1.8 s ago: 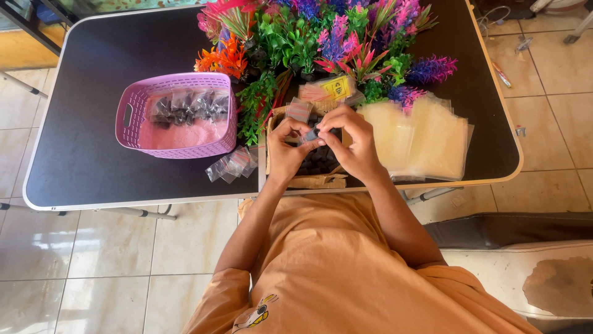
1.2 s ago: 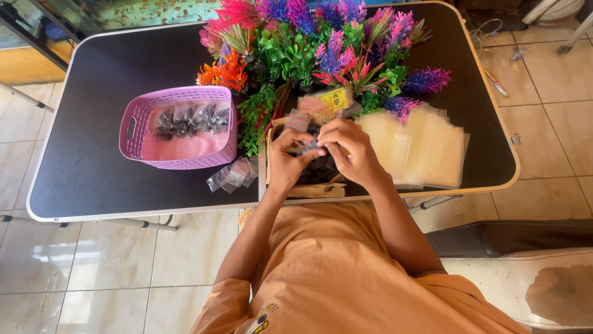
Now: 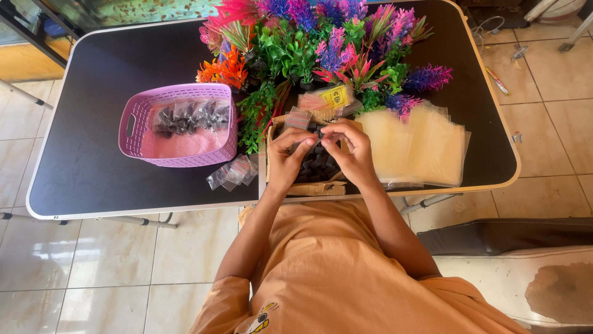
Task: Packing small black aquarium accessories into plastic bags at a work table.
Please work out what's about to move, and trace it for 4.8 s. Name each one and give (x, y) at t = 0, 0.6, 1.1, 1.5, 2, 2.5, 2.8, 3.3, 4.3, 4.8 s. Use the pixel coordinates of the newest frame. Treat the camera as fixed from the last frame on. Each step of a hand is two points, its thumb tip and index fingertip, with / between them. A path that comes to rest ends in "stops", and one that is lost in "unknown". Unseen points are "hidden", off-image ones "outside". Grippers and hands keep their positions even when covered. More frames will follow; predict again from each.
left hand: (316, 139)/(318, 138) (311, 136)/(309, 130) (308, 135)/(307, 132) (310, 136)/(310, 134) (309, 136)/(310, 135) (311, 137)/(311, 135) (312, 138)/(312, 137) (311, 137)/(309, 136) stops
right hand: (321, 139)/(320, 131) (326, 132)/(325, 131) (308, 136)/(309, 132) (309, 139)/(310, 137) (308, 141)/(311, 139) (311, 140)/(315, 138) (311, 141)/(315, 140) (310, 140)/(314, 139) (312, 139)/(317, 140) (314, 141)/(321, 142)

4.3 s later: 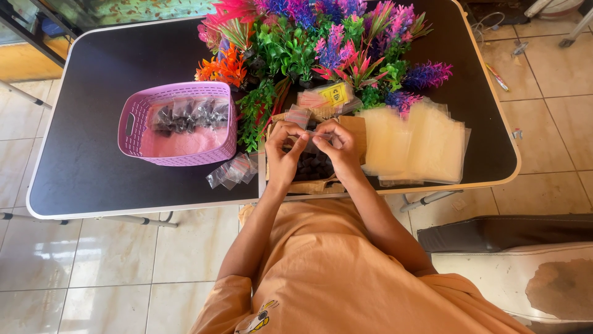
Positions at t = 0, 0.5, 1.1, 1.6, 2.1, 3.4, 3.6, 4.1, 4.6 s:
small clear zip bag: (314, 140) (312, 141) (311, 142) (310, 143) (308, 141) (214, 126) (214, 128) (214, 129) hidden
left hand: (308, 135)/(307, 135) (307, 135)/(306, 134) (307, 135)/(306, 135) (306, 135)/(305, 135) (302, 134)/(301, 134) (215, 127)/(214, 120) (219, 133)/(212, 118) (225, 139)/(214, 117) (249, 111)/(233, 101)
right hand: (312, 136)/(317, 137) (314, 138)/(321, 140) (313, 141)/(325, 143) (312, 142)/(328, 146) (312, 140)/(332, 146) (310, 140)/(330, 146) (303, 144)/(317, 145) (296, 158)/(294, 154) (300, 150)/(292, 142)

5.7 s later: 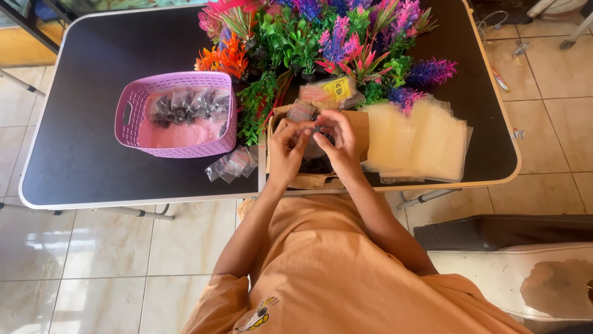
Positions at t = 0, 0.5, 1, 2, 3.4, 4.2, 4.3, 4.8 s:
small clear zip bag: (308, 133) (312, 138) (312, 138) (310, 137) (306, 147) (304, 144) stops
small black cylinder piece: hidden hidden hidden hidden hidden (314, 133) (313, 135) (304, 143)
left hand: (310, 131)/(315, 123) (313, 133)/(315, 127) (314, 135)/(313, 132) (307, 131)/(310, 122) (316, 139)/(301, 137) (323, 144)/(305, 137) stops
right hand: (312, 133)/(322, 111) (316, 132)/(318, 127) (319, 133)/(318, 125) (321, 133)/(318, 124) (325, 147)/(321, 144) (327, 131)/(323, 128) (323, 132)/(320, 129) (314, 138)/(310, 137)

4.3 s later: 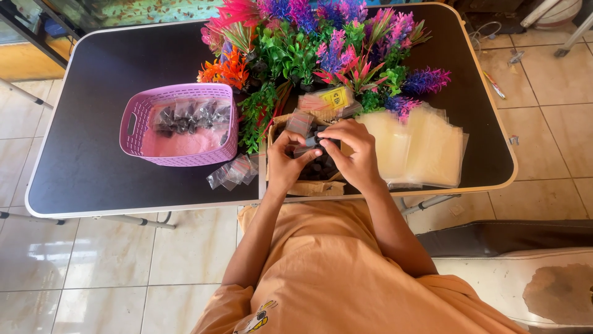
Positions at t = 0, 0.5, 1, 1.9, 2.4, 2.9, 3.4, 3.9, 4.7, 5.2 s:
small clear zip bag: (303, 151) (301, 153) (301, 154) (307, 147) (307, 145) (310, 145) (317, 146) stops
left hand: (322, 152)/(304, 144) (321, 155)/(305, 145) (320, 154)/(305, 143) (320, 151)/(309, 132) (317, 149)/(307, 132) (315, 148)/(306, 133) (308, 141)/(308, 136) (310, 143)/(308, 136) (309, 142)/(309, 141) (308, 142)/(309, 142)
right hand: (322, 139)/(318, 136) (313, 145)/(308, 144) (313, 148)/(308, 149) (319, 142)/(320, 141) (320, 144)/(316, 139) (321, 140)/(325, 138) (308, 149)/(310, 130) (312, 143)/(312, 133) stops

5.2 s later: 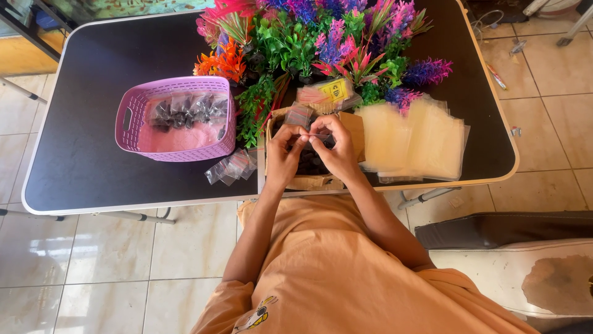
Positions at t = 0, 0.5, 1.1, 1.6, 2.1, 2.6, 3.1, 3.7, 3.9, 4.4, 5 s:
small clear zip bag: (314, 138) (309, 139) (304, 135) (197, 108) (213, 117) (215, 124) stops
thin stack of small zip bags: (298, 117) (298, 117) (298, 117) (298, 117) (298, 117) (298, 117) (301, 115) (304, 113) (305, 114) (305, 117) (311, 114)
left hand: (307, 135)/(308, 135) (305, 133)/(306, 132) (293, 126)/(297, 128) (185, 93)/(187, 92) (205, 121)/(214, 106) (259, 112)/(265, 103) (308, 131)/(308, 103) (292, 128)/(304, 101) (286, 130)/(306, 101) (299, 124)/(300, 108) (294, 127)/(298, 112)
right hand: (311, 136)/(313, 126) (314, 137)/(325, 127) (334, 133)/(349, 123) (369, 126)/(380, 122) (367, 129)/(376, 125) (350, 132)/(352, 129) (311, 132)/(309, 109) (299, 124)/(300, 95) (298, 122)/(298, 98) (302, 113)/(302, 109) (310, 104)/(308, 100)

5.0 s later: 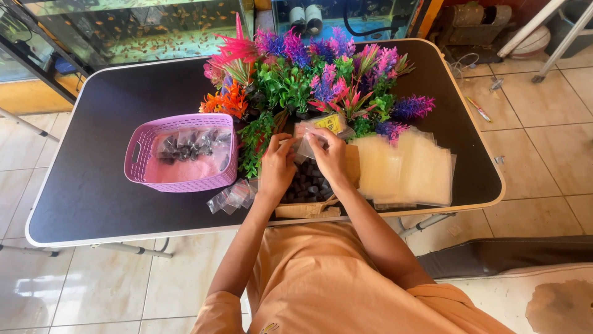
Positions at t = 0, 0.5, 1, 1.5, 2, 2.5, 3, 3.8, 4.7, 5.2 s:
thin stack of small zip bags: (309, 144) (317, 127) (311, 127) stops
left hand: (294, 156)/(297, 143) (294, 156)/(303, 149) (299, 155)/(303, 155) (289, 152)/(298, 159) (296, 149)/(296, 140) (300, 141)/(301, 138) (307, 144)/(307, 141) (305, 145)/(301, 143) (311, 150)/(297, 146) (310, 149)/(297, 146)
right hand: (307, 135)/(306, 132) (309, 134)/(331, 103) (303, 139)/(300, 119) (295, 156)/(287, 146) (299, 143)/(299, 140) (303, 141)/(304, 137) (316, 143)/(307, 131) (317, 146)/(308, 139) (310, 194)/(307, 185) (311, 182)/(303, 177)

